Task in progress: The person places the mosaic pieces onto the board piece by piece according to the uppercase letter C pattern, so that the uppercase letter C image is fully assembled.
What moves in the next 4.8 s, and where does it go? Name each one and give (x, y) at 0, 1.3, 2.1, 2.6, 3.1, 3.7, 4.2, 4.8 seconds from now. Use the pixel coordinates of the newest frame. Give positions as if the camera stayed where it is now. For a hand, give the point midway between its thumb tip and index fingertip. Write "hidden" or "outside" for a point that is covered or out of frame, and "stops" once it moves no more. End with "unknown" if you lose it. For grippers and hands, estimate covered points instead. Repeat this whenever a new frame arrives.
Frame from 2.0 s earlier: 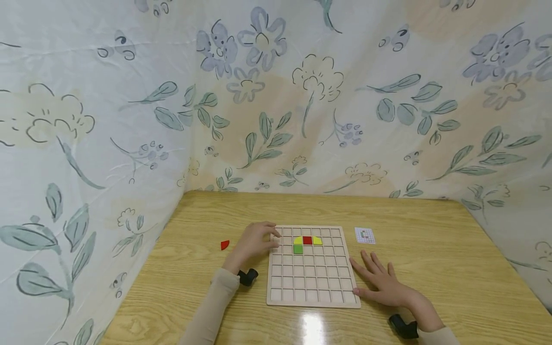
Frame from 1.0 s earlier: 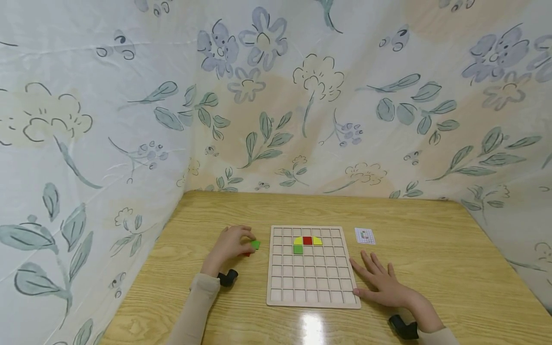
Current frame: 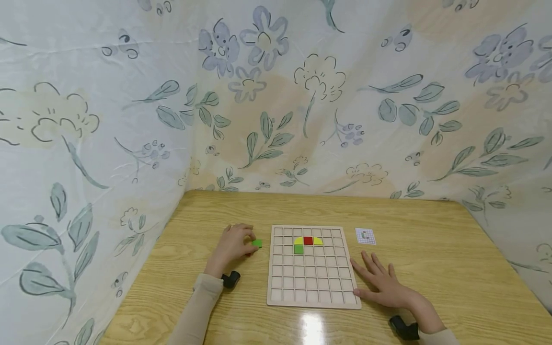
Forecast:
green square mosaic tile: (257, 243) (283, 252) (296, 259) stops
left hand: (258, 246) (283, 256) (297, 262) (300, 264) (302, 263) (296, 260) (277, 255) (251, 251)

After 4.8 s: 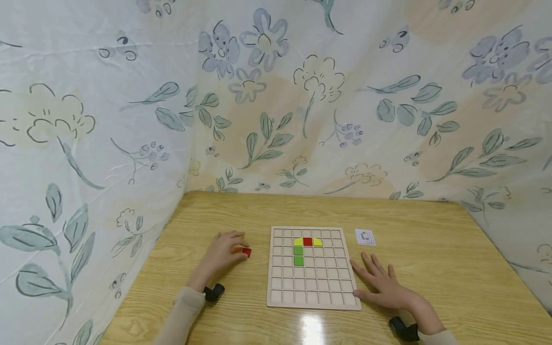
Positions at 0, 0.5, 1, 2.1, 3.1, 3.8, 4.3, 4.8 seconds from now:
red quarter-circle mosaic tile: (224, 246) (224, 246) (225, 244) (240, 242) (271, 252) (286, 261) (295, 266) (300, 267)
left hand: (250, 252) (235, 249) (226, 246) (241, 243) (273, 253) (290, 263) (298, 266) (302, 265)

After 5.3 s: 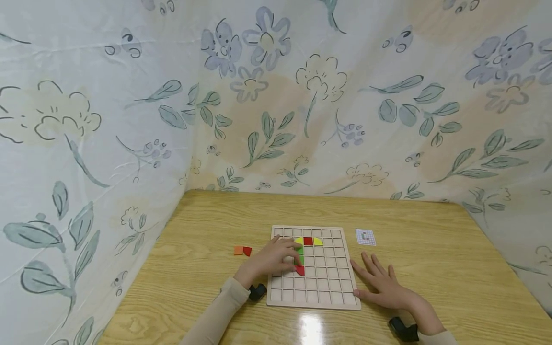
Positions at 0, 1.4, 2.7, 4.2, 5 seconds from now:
orange square mosaic tile: (239, 250) hidden (239, 250) (256, 251) (283, 256)
left hand: (300, 269) (270, 256) (236, 252) (255, 254) (281, 259)

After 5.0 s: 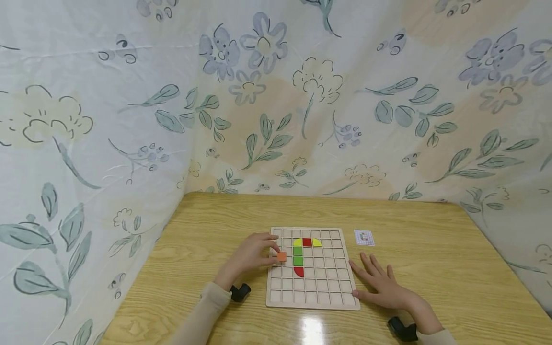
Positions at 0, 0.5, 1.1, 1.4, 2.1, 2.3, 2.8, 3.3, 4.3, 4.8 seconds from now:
orange square mosaic tile: (282, 257) (294, 263) (304, 269) (307, 271) stops
left hand: (280, 259) (293, 264) (303, 272) (306, 273) (309, 275) (309, 274) (305, 273) (290, 265) (253, 254) (250, 251)

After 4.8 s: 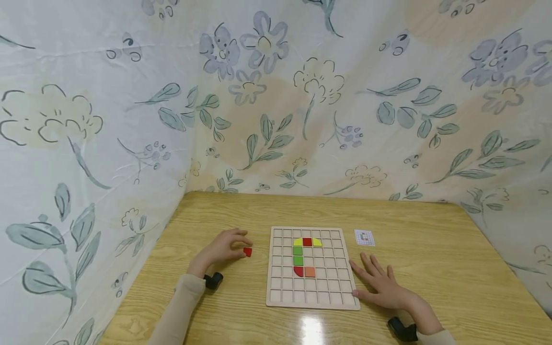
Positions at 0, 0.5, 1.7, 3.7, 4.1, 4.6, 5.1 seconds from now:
red quarter-circle mosaic tile: (248, 252) (248, 250) (279, 257) (311, 270) (310, 270) (314, 273) (317, 273)
left hand: (250, 251) (251, 252) (281, 260) (313, 271) (310, 268) (315, 276) (319, 277)

